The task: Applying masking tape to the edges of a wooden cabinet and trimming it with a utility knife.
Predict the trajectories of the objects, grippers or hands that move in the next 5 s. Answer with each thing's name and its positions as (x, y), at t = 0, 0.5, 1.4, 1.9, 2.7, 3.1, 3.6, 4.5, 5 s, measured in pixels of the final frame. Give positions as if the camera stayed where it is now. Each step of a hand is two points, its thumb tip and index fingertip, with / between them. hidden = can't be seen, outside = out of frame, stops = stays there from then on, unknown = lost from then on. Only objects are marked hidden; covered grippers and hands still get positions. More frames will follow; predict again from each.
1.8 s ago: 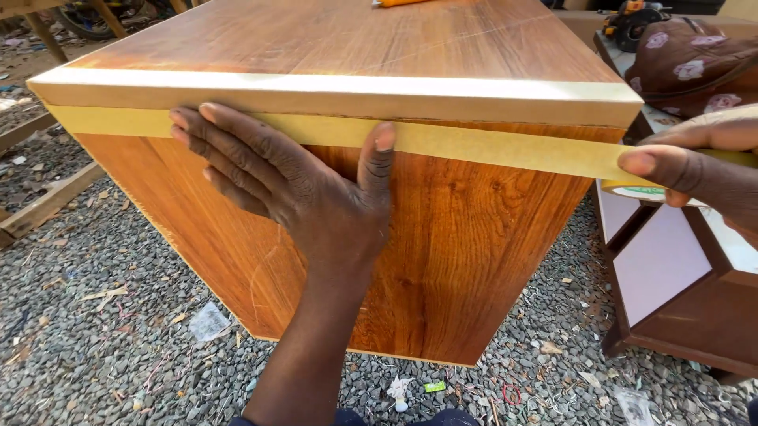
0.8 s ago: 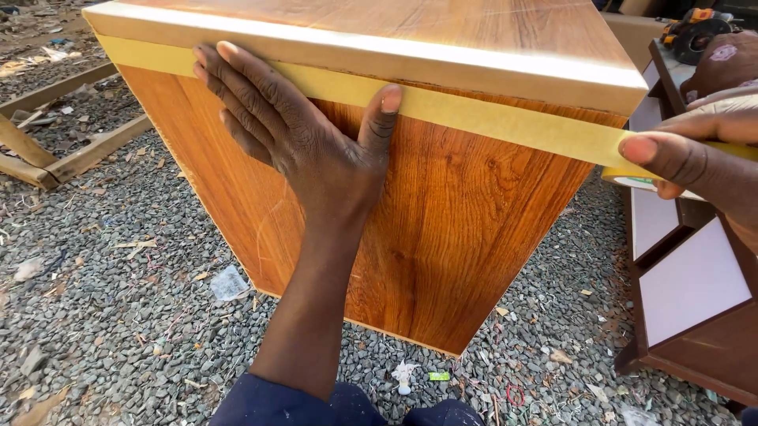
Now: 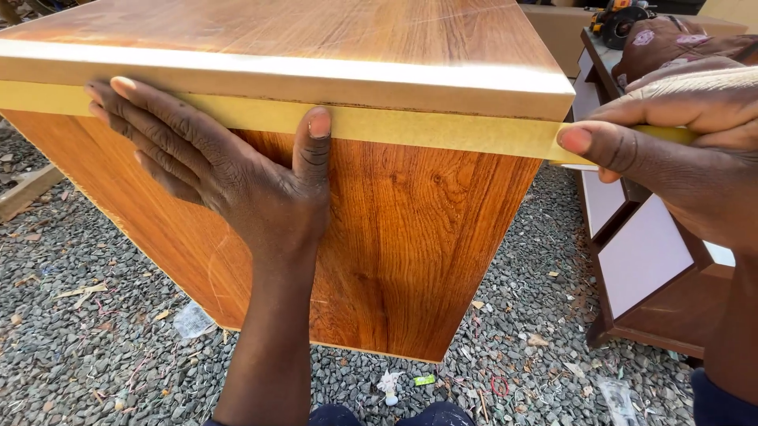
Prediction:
yellow masking tape roll: (628, 149) (627, 148) (602, 147) (599, 123) (618, 101) (607, 179) (614, 134) (617, 126) (597, 123)
orange utility knife: outside outside outside outside outside outside outside (548, 58) (471, 154)
left hand: (324, 119)/(129, 91) (326, 117)/(131, 92) (558, 125)/(469, 64) (552, 131)/(439, 82) (494, 205)/(496, 234) (552, 181)/(507, 203) (567, 149)/(547, 172) (555, 141)/(555, 124) (559, 153)/(524, 144)
right hand: (570, 140)/(571, 128) (574, 141)/(571, 128) (558, 134)/(582, 145) (545, 146)/(542, 144) (574, 85)/(546, 98) (609, 160)/(565, 143) outside (566, 16)/(538, 81) (476, 128)/(451, 204)

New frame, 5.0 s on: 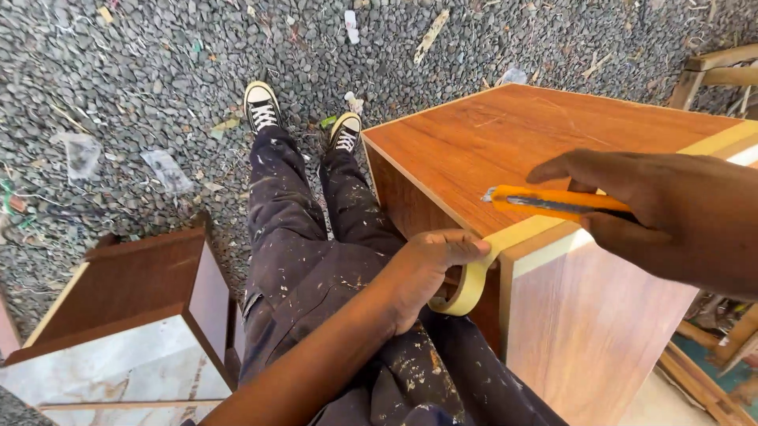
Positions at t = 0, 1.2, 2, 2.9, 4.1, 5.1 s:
yellow masking tape roll: (461, 288) (466, 276) (469, 267) (466, 261) stops
orange utility knife: (560, 202) (519, 221) (537, 224) (525, 216) stops
left hand: (490, 245)/(494, 251) (489, 237)/(494, 253) (490, 230)/(483, 254) (487, 231)/(476, 254) (487, 226)/(473, 252) (488, 226)/(487, 248)
right hand: (586, 205)/(544, 175) (550, 199)/(507, 213) (562, 209)/(532, 219) (543, 205)/(528, 233) (552, 205)/(531, 233) (555, 196)/(519, 227)

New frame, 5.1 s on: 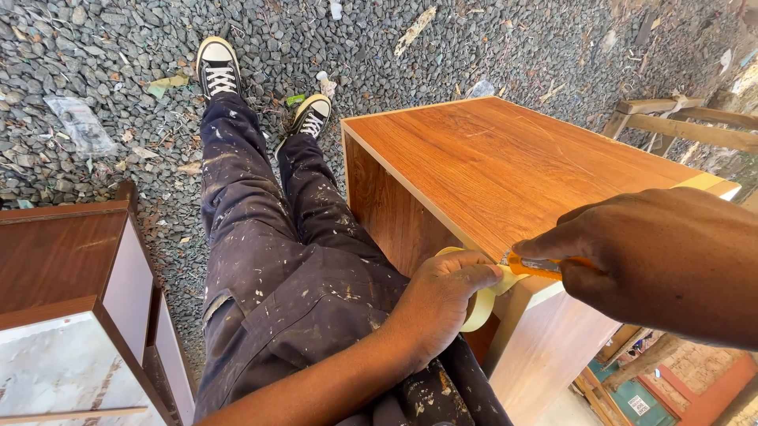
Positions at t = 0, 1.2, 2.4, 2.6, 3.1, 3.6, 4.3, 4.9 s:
yellow masking tape roll: (476, 302) (478, 301) (478, 302) (477, 302) (479, 302) (479, 303) (468, 284) (393, 239)
orange utility knife: (540, 265) (541, 264) (544, 269) (546, 271) (554, 278) (559, 284) (563, 272) (526, 261)
left hand: (501, 269)/(499, 293) (504, 268)/(495, 294) (502, 269)/(496, 295) (502, 268)/(489, 296) (502, 267)/(486, 298) (502, 271)/(488, 299) (480, 262)/(491, 272) (417, 227)/(420, 239)
right hand: (588, 255)/(533, 274) (585, 253)/(520, 260) (588, 259)/(528, 264) (590, 269)/(534, 268) (604, 277)/(540, 273) (613, 279)/(540, 273) (611, 272)/(543, 246) (550, 288)/(520, 265)

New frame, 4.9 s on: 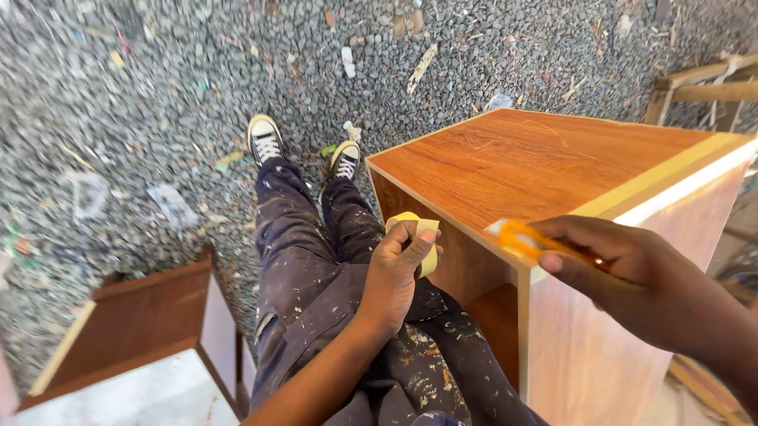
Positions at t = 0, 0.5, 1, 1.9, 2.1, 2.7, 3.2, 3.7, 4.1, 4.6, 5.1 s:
yellow masking tape roll: (415, 243) (455, 245) (527, 321) (456, 98) (493, 86) (569, 12) (514, 33) (423, 101) (413, 103) (397, 106) (419, 87)
orange utility knife: (542, 246) (578, 290) (571, 292) (571, 292) (571, 292) (571, 292) (571, 292) hidden hidden hidden hidden
left hand: (430, 229)/(438, 240) (479, 255)/(467, 246) (553, 326)/(537, 296) (470, 52)/(465, 53) (498, 55)/(491, 54) outside outside (531, 33)/(532, 33) (514, 72)/(516, 68) (512, 88)/(515, 88) (518, 81)/(520, 82)
right hand: (546, 257)/(523, 245) (598, 316)/(615, 300) (480, 350)/(504, 305) (434, 111)/(422, 114) (475, 85)/(462, 84) outside/(555, 3) outside/(477, 29) (399, 91)/(372, 108) (396, 107)/(361, 110) (364, 119)/(340, 116) (397, 90)/(389, 118)

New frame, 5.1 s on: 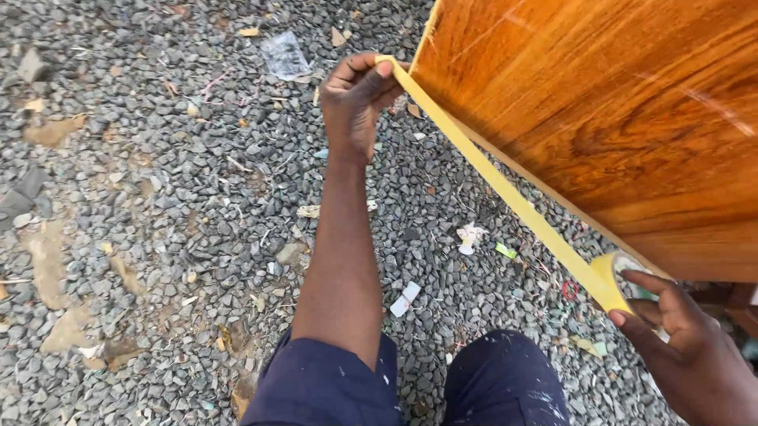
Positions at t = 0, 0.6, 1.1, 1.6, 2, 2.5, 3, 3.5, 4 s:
yellow masking tape roll: (623, 288) (592, 266) (582, 249) (578, 242) (593, 236) (582, 225) (555, 240) (540, 238) (542, 238)
left hand: (392, 69)/(385, 62) (367, 51)/(356, 48) (380, 47)/(377, 50) (380, 56)/(371, 54) (383, 80)/(380, 73) (391, 73)/(384, 64) (392, 66)/(388, 57) stops
right hand: (609, 302)/(628, 272) (585, 294)/(579, 298) (562, 278)/(578, 298) (554, 280)/(546, 272) (563, 255)/(570, 281) (561, 203)/(577, 268) (563, 183)/(564, 242) (552, 185)/(553, 246) (558, 185)/(560, 248)

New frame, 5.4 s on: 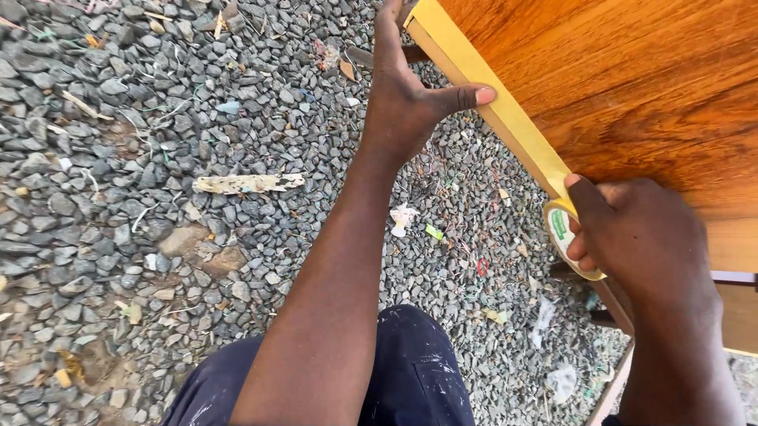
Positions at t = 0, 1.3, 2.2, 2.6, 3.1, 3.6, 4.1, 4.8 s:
yellow masking tape roll: (572, 239) (558, 254) (555, 244) (554, 248) (553, 248) (554, 242) (555, 245) (565, 246)
left hand: (491, 92)/outside (425, 37)/(470, 27) (420, 34)/(466, 16) (419, 33)/(469, 19) (420, 32)/(470, 23) (418, 32)/(472, 20) (497, 105)/(464, 45) (540, 144)/(533, 120)
right hand: (575, 176)/(568, 250) (555, 189)/(549, 260) (554, 178)/(550, 250) (551, 186)/(549, 259) (559, 187)/(549, 254) (560, 184)/(549, 247) (555, 185)/(549, 251) (558, 187)/(557, 246)

